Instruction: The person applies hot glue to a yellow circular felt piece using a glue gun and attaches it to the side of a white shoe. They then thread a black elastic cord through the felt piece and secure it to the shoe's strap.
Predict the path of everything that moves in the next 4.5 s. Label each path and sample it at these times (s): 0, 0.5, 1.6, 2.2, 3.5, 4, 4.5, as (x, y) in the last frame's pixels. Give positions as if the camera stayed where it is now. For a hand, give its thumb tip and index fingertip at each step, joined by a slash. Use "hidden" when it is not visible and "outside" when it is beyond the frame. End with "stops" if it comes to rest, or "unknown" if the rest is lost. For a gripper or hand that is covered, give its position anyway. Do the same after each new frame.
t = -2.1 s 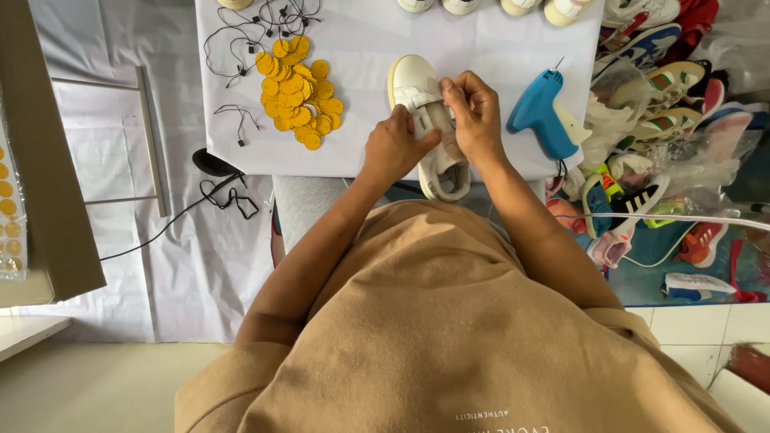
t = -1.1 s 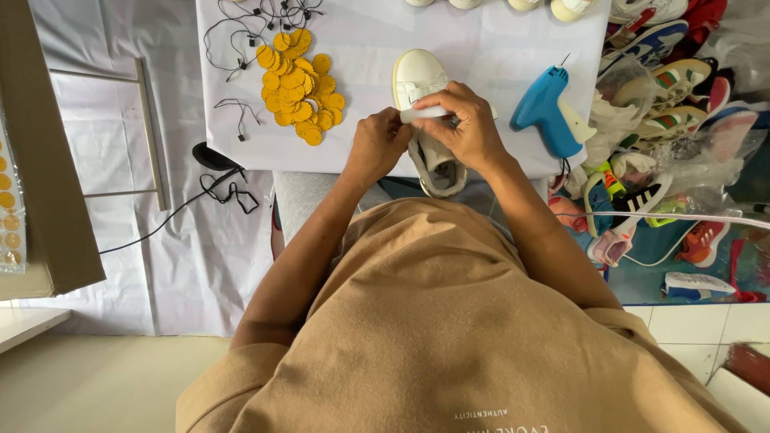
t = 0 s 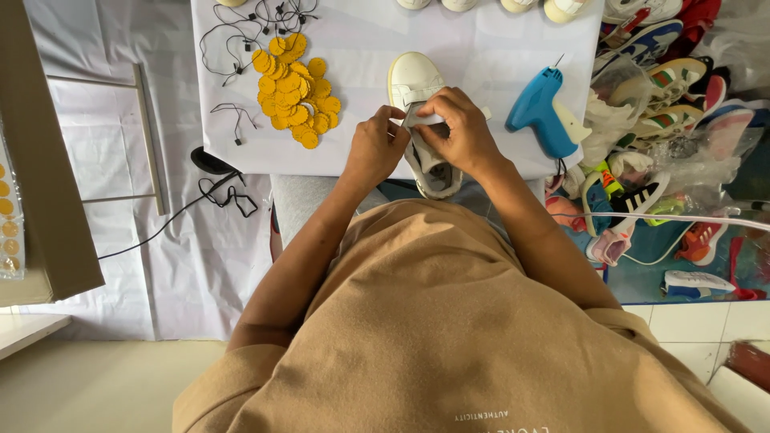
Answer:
left hand: (398, 132)/(402, 120) (403, 131)/(401, 119) (392, 125)/(400, 129) (393, 114)/(398, 121) (396, 119)/(388, 120) (386, 120)/(388, 123) (388, 122)/(391, 125)
right hand: (413, 125)/(421, 115) (409, 127)/(417, 118) (407, 139)/(412, 105) (407, 124)/(444, 79) (409, 128)/(435, 106) (414, 122)/(414, 121) (419, 124)/(441, 97)

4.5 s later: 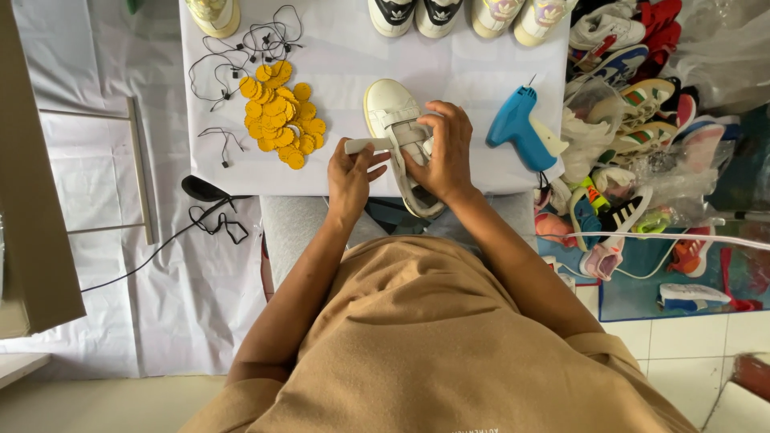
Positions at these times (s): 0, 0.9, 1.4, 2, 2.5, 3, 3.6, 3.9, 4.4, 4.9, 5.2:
left hand: (368, 146)/(372, 149) (422, 132)/(416, 120) (420, 139)/(417, 126) (424, 136)/(417, 122) (420, 138)/(416, 110) (371, 120)/(376, 100) (378, 126)/(379, 143) (381, 125)/(376, 161) (386, 132)/(390, 149) (422, 154)/(418, 138) (425, 151)/(424, 146)
right hand: (398, 147)/(418, 122) (438, 147)/(447, 117) (437, 146)/(446, 118) (432, 145)/(431, 136) (432, 147)/(431, 137) (433, 146)/(441, 123) (434, 145)/(443, 122) (432, 145)/(454, 112) (419, 152)/(442, 119) (430, 150)/(445, 110) (437, 145)/(446, 115)

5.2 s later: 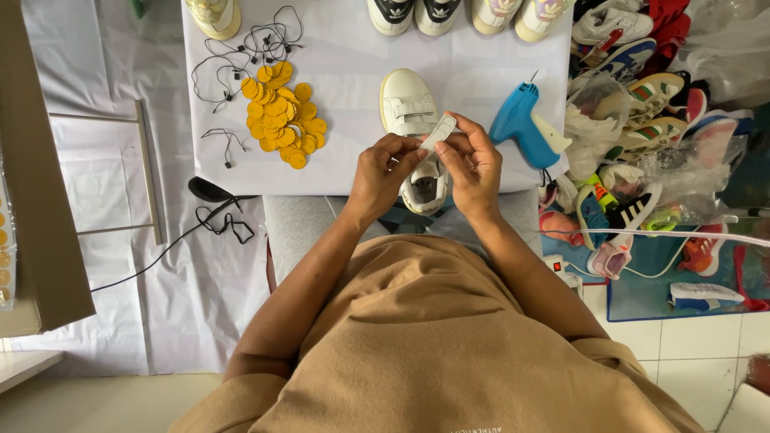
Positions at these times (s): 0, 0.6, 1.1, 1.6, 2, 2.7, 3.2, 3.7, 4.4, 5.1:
left hand: (425, 153)/(423, 148) (416, 153)/(419, 129) (416, 168)/(394, 155) (393, 162)/(393, 154) (395, 163)/(394, 155) (399, 165)/(394, 154) (409, 166)/(397, 152) (395, 150)/(398, 158) (388, 151)/(391, 159) (360, 141)/(365, 153)
right hand: (436, 147)/(445, 116) (459, 130)/(443, 116) (456, 128)/(422, 105) (410, 159)/(407, 148) (408, 159)/(406, 145) (411, 159)/(407, 148) (410, 158)/(406, 145) (403, 159)/(406, 136) (408, 156)/(427, 117) (407, 157)/(427, 119)

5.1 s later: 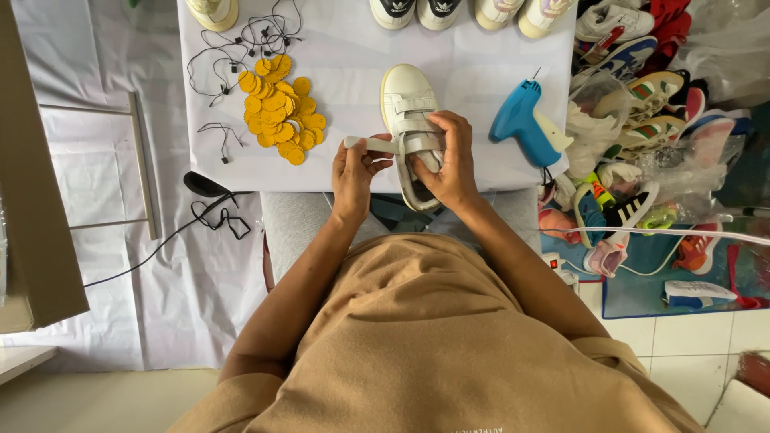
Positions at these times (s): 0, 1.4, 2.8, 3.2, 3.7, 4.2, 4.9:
white velcro-strap sneaker: (413, 136) (413, 137) (411, 142) (410, 144) (409, 144) (454, 121) (454, 129)
left hand: (361, 138)/(366, 150) (413, 149)/(412, 126) (407, 147)/(406, 157) (407, 150)/(409, 147) (406, 169)/(392, 138) (447, 147)/(436, 110) (342, 160)/(326, 184)
right hand: (408, 155)/(429, 117) (447, 139)/(439, 119) (426, 152)/(435, 146) (427, 154)/(436, 144) (461, 145)/(463, 129) (514, 132)/(542, 108) (486, 130)/(499, 94)

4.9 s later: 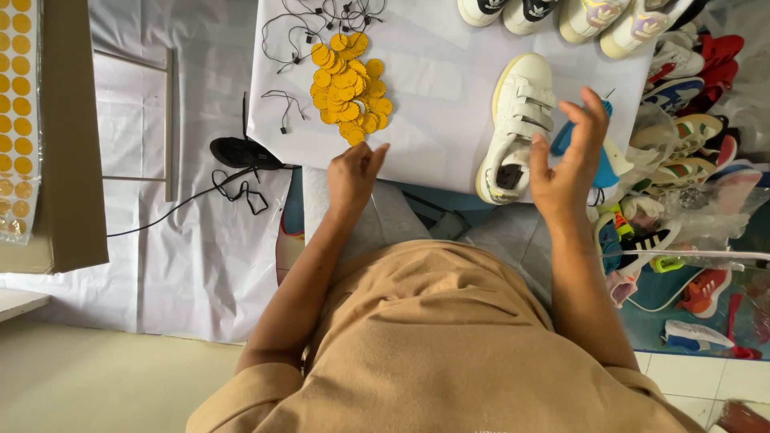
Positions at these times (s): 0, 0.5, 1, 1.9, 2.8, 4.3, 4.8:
blue tagging gun: (590, 144) (586, 145) (584, 142) (443, 181) (444, 184) (450, 200) (448, 200)
yellow round tag: hidden hidden hidden hidden (359, 127) (395, 134) (401, 133)
left hand: (385, 149)/(366, 170) (329, 123)/(327, 109) (342, 100)/(341, 90) (352, 139)/(347, 126) (366, 130)/(367, 127) (397, 134)/(391, 116) (399, 137)/(393, 117)
right hand: (538, 140)/(560, 105) (572, 166)/(597, 140) (575, 166)/(600, 144) (440, 200)/(420, 169) (440, 200)/(423, 171) (420, 222)/(423, 199) (422, 221)/(423, 201)

